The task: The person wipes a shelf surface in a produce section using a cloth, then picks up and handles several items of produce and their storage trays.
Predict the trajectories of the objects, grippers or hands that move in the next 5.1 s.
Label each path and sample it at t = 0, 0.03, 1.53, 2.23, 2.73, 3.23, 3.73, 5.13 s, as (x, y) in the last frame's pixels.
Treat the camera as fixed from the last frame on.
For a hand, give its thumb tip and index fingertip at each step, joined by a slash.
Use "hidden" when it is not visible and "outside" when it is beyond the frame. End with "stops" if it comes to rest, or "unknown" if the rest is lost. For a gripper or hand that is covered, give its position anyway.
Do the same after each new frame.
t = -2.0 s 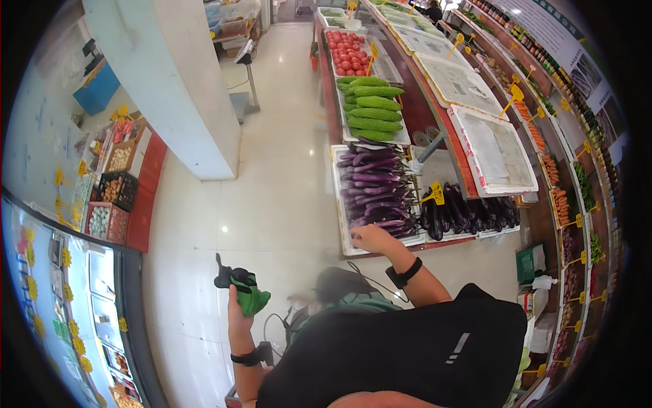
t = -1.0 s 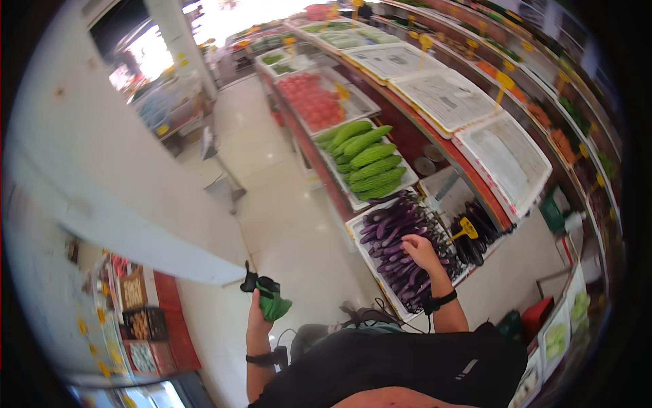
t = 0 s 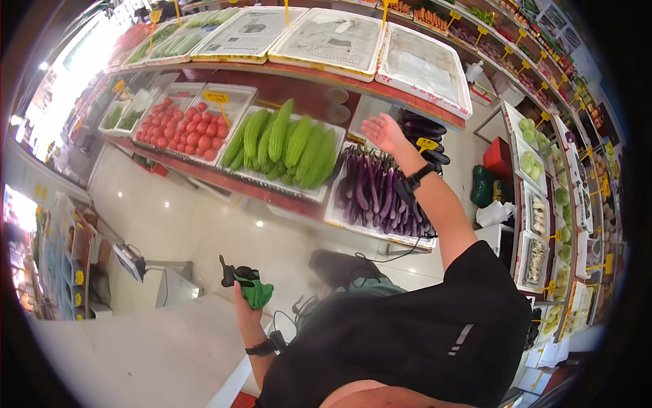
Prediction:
green and dark gray cloth: (251, 286) (250, 281) (208, 164) (238, 154) (260, 156) (297, 119) (331, 126) (318, 131)
newspaper-lined white foam tray with yellow tape: (330, 41) (330, 41) (346, 36) (433, 57) (436, 76) (398, 62) stops
left hand: (234, 284)/(248, 279) (233, 280)/(248, 275) (201, 156)/(214, 159) (233, 144)/(245, 148) (251, 144)/(265, 151) (279, 106)/(306, 116) (314, 131)/(315, 124) (296, 123)/(310, 127)
right hand: (382, 116)/(370, 121) (380, 110)/(369, 116) (395, 71)/(397, 75) (481, 120)/(470, 124) (485, 128)/(475, 133) (404, 140)/(394, 142) (326, 131)/(335, 129) (335, 145)/(355, 126)

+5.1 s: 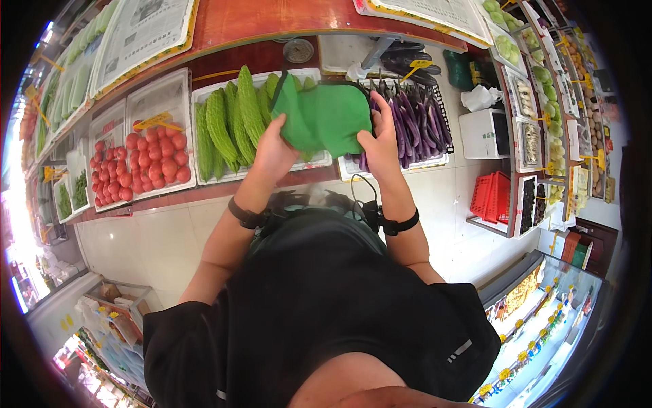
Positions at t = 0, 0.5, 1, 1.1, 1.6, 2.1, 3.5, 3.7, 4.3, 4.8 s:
green and dark gray cloth: (322, 116) (322, 121) (249, 181) (222, 199) (162, 296) (163, 302) (159, 304) (162, 304) (123, 312) (156, 271)
left hand: (286, 114)/(304, 110) (257, 125)/(275, 111) (174, 223)/(179, 203) (170, 245)/(171, 227) (178, 305)/(166, 310) (150, 312)/(150, 310) (151, 312)/(151, 307) (142, 308)/(142, 301) (93, 314)/(89, 302) (140, 312)/(140, 305)
right hand: (358, 133)/(370, 96) (384, 141)/(380, 121) (329, 152)/(314, 128) (282, 157)/(268, 141) (149, 266)/(145, 268) (165, 287)/(157, 283) (146, 289)/(142, 285) (135, 283)/(130, 277) (163, 245)/(166, 265) (158, 208)/(155, 208)

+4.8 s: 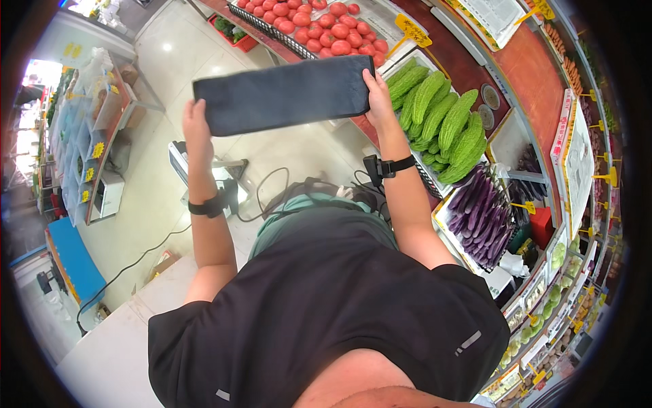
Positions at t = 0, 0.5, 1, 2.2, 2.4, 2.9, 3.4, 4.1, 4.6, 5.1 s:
green and dark gray cloth: (283, 96) (309, 94) (342, 97) (389, 130) (383, 124) (462, 173) (538, 156) (538, 123) (496, 63) (537, 134)
left hand: (200, 99)/(204, 95) (311, 111)/(313, 93) (307, 87)/(332, 87) (383, 102)/(382, 90) (381, 96)/(385, 90) (328, 92)/(336, 96) (360, 67)/(366, 72) (397, 90)/(397, 96) (396, 80)/(399, 84) (455, 53)/(464, 41)
right hand: (366, 71)/(356, 66) (307, 94)/(315, 74) (357, 76)/(349, 61) (421, 118)/(406, 106) (412, 125)/(399, 112) (474, 177)/(468, 168) (533, 156)/(540, 160) (530, 119)/(543, 123) (491, 68)/(501, 62) (530, 131)/(540, 131)

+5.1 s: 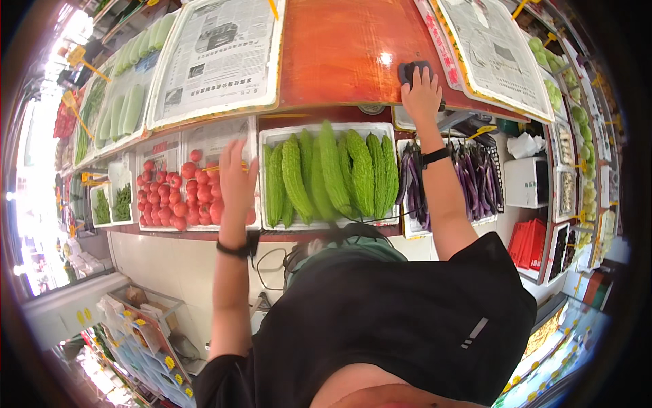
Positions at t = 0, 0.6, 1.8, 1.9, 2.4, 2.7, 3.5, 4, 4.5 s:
green and dark gray cloth: (416, 76) (320, 98) (312, 97) (310, 92) (298, 16) (299, 3) outside (337, 74) (355, 49)
left hand: (256, 160)/(246, 141) (259, 105)/(250, 105) (258, 124)/(247, 124) (254, 129)/(242, 127) (251, 125)/(240, 126) (249, 132)/(240, 131) (245, 143)/(246, 142) (248, 120)/(239, 123) (329, 109)/(324, 99)
right hand: (406, 84)/(416, 68) (331, 114)/(310, 99) (330, 107)/(304, 98) (327, 97)/(302, 88) (300, 21)/(291, 11) (299, 6)/outside outside (351, 81)/(331, 66) (358, 61)/(346, 43)

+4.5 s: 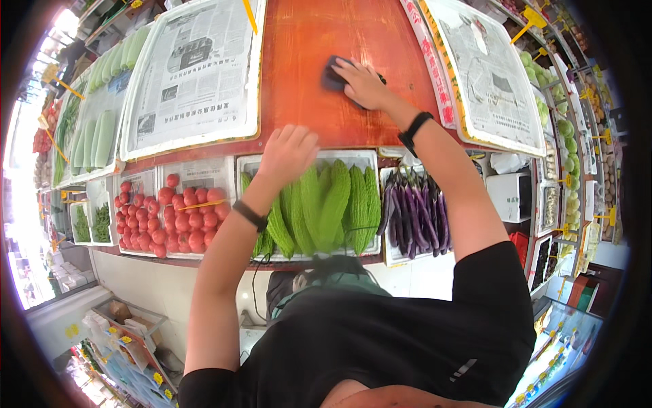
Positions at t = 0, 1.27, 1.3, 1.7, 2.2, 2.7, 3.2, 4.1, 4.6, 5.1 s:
green and dark gray cloth: (344, 75) hidden hidden (384, 18) (404, 113) (392, 41) (412, 114) (412, 92) (395, 22) (388, 10)
left hand: (314, 148)/(309, 137) (306, 138)/(303, 121) (306, 137)/(304, 120) (308, 131)/(308, 115) (311, 122)/(310, 106) (311, 127)/(311, 111) (314, 123)/(312, 101) (314, 124)/(312, 102) (315, 132)/(311, 107) (314, 135)/(309, 113)
right hand: (347, 89)/(336, 68) outside outside (379, 17)/(388, 9) (398, 127)/(408, 103) (389, 44)/(400, 33) (405, 120)/(420, 101) (408, 96)/(420, 83) (392, 24)/(404, 18) (385, 0)/outside

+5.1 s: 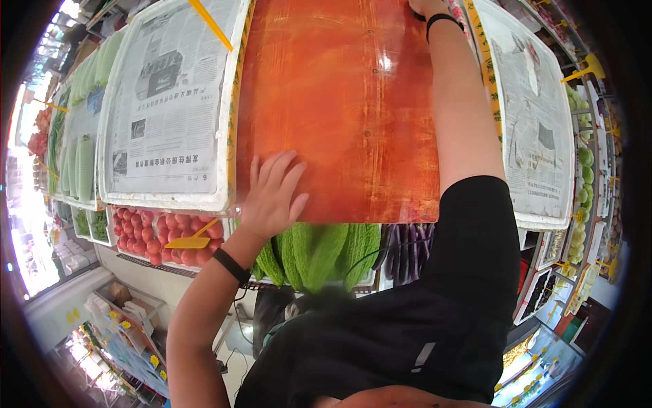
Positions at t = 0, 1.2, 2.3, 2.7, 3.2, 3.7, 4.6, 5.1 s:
green and dark gray cloth: (420, 10) (396, 59) (317, 169) (379, 142) (289, 180) (431, 191) (437, 183) (437, 178)
left hand: (304, 195)/(300, 165) (306, 182)/(300, 154) (305, 230)/(299, 208) (227, 321)/(224, 313) (218, 316)/(219, 310) (227, 312)/(228, 306) (244, 305)/(245, 298) (251, 309)/(252, 302)
right hand: outside (390, 72)/(394, 47) (308, 194)/(305, 168) (368, 154)/(377, 131) (293, 194)/(290, 169) (418, 201)/(428, 179) (430, 195)/(433, 175) (432, 193)/(433, 170)

